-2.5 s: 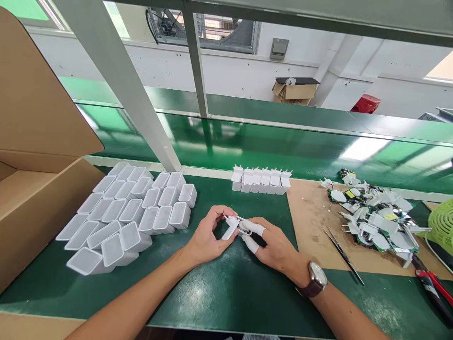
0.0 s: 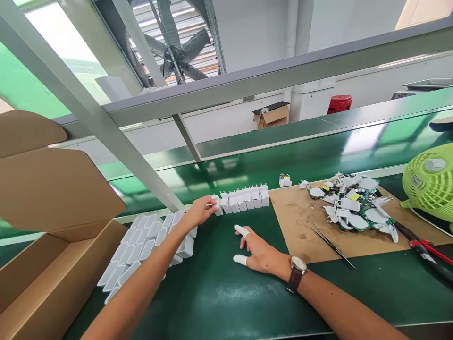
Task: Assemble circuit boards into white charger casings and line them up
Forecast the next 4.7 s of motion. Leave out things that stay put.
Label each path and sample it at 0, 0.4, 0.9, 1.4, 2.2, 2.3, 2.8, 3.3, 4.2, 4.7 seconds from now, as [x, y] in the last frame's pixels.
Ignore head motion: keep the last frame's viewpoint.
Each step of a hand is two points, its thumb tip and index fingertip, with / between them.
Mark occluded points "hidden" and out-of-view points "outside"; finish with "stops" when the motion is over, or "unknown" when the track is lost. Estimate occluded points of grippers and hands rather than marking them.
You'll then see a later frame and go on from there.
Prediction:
white charger casing: [153, 271] [153, 271] [153, 271] [153, 271] [220, 255] [226, 247] [225, 245] [223, 246] [224, 246] [231, 245]
circuit board with plug cap: [285, 180] [285, 180] [271, 178] [270, 181] [244, 255] [244, 255] [210, 242] [209, 244] [212, 241] [215, 240]
right hand: [238, 259]/[234, 227] [239, 249]/[232, 231] [276, 183]/[275, 179] [280, 176]/[280, 181] [267, 255]/[246, 243] [266, 255]/[248, 242] [239, 244]/[228, 227] [240, 252]/[225, 234] [240, 252]/[226, 232] [242, 245]/[231, 237]

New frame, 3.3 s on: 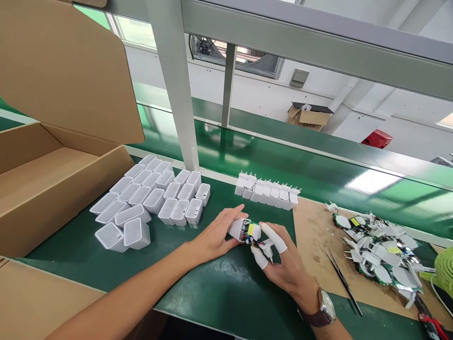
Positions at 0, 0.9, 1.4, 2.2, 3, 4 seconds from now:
white charger casing: [237, 230] [239, 230] [249, 233] [248, 231] [246, 226] [247, 231]
left hand: [242, 239]/[244, 206] [244, 240]/[248, 207] [246, 245]/[252, 212] [251, 252]/[253, 211] [247, 238]/[246, 215] [250, 243]/[263, 228]
right hand: [261, 247]/[261, 225] [261, 246]/[261, 223] [264, 240]/[258, 228] [256, 243]/[247, 232] [254, 238]/[250, 226] [245, 248]/[254, 214]

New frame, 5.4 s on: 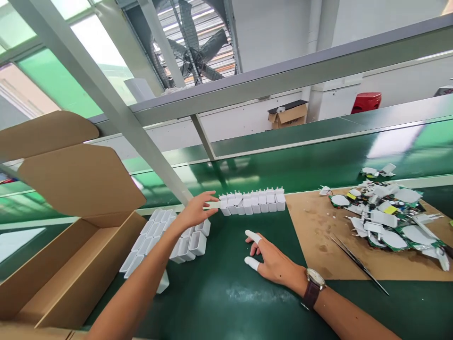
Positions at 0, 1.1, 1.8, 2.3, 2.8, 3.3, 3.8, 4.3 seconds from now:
white charger casing: [214, 205] [225, 205] stops
circuit board with plug cap: [375, 172] [375, 172] [375, 172] [302, 177] [257, 197] [204, 262] [197, 242] [199, 239]
circuit board with plug cap: [339, 200] [301, 203] [320, 220] stops
left hand: [221, 209]/[217, 205] [241, 254]/[240, 256] [237, 254]/[235, 257] [235, 255]/[235, 260] [234, 259]/[239, 250] [237, 260]/[239, 236] [240, 258]/[234, 225] [239, 251]/[231, 224]
right hand: [250, 260]/[245, 233] [297, 208]/[295, 204] [353, 197]/[339, 193] [315, 182]/[317, 175] [295, 194]/[292, 185] [260, 255]/[253, 236] [260, 239]/[252, 220] [261, 253]/[244, 234]

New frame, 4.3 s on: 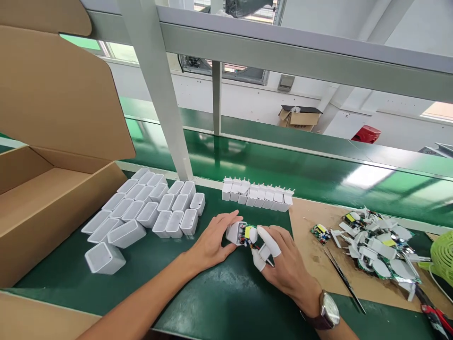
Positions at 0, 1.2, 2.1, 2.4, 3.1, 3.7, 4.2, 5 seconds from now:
white charger casing: [236, 233] [246, 240] [238, 232] [241, 237] [240, 235] [248, 233] [248, 235] [242, 234]
left hand: [235, 241]/[239, 212] [243, 252]/[247, 216] [241, 240]/[235, 204] [245, 246]/[236, 204] [240, 238]/[235, 206] [249, 252]/[240, 209] [250, 255]/[244, 213] [243, 245]/[248, 242]
right hand: [264, 250]/[258, 228] [256, 254]/[253, 230] [248, 244]/[238, 234] [250, 244]/[241, 235] [249, 246]/[243, 231] [254, 232]/[245, 232] [254, 232]/[248, 234] [243, 253]/[242, 224]

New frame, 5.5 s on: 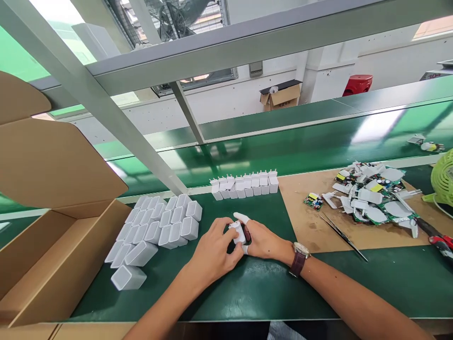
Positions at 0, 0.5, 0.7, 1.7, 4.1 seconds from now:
white charger casing: [238, 233] [197, 184] [205, 191] [203, 193] hidden
left hand: [237, 242]/[238, 239] [204, 194]/[197, 192] [208, 194]/[201, 188] [222, 197]/[202, 172] [32, 203]/[25, 200]
right hand: [240, 248]/[231, 216] [238, 249]/[235, 216] [238, 248]/[233, 220] [239, 244]/[234, 219] [240, 245]/[235, 232]

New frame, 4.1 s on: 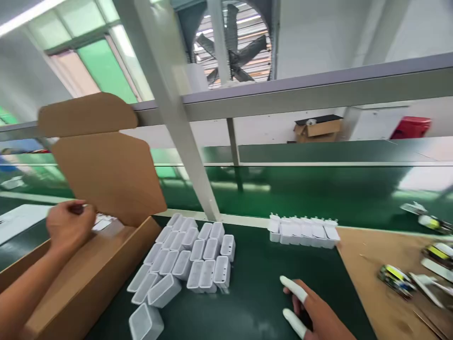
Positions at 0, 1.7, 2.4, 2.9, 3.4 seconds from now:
bunch of white chargers: [286, 230] [244, 204] [162, 220] [113, 230] hidden
left hand: [102, 198]/[97, 194] [249, 220]/[225, 170] unknown
right hand: [289, 314]/[281, 289] [301, 319]/[287, 297] unknown

